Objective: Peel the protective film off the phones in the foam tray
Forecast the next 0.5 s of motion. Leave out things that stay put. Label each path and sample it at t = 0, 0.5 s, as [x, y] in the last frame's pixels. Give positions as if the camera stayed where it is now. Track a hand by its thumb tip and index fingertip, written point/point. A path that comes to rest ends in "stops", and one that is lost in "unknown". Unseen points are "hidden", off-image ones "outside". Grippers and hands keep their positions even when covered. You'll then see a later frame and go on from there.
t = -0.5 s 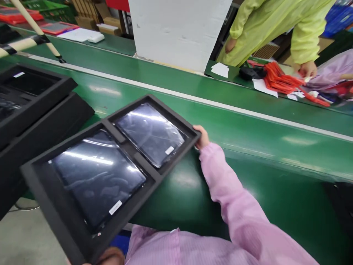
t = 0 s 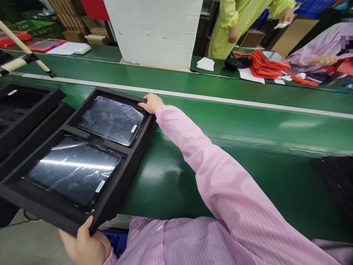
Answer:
black foam tray holding two tablets: [91, 147] [192, 157]
black foam tray holding two tablets: [99, 160] [92, 154]
right hand: [149, 87]/[145, 107] [270, 167]/[267, 160]

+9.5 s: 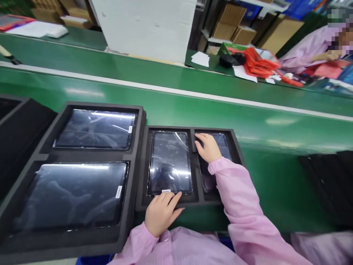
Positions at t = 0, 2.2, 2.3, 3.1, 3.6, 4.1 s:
black foam tray holding two tablets: [190, 163] [190, 163] [190, 163] [194, 164] [215, 170] [163, 150]
right hand: [196, 141]/[194, 135] [189, 148]/[192, 136] [191, 147]/[194, 135] [250, 170]/[253, 166] [274, 182]/[269, 186] [232, 136]/[227, 139]

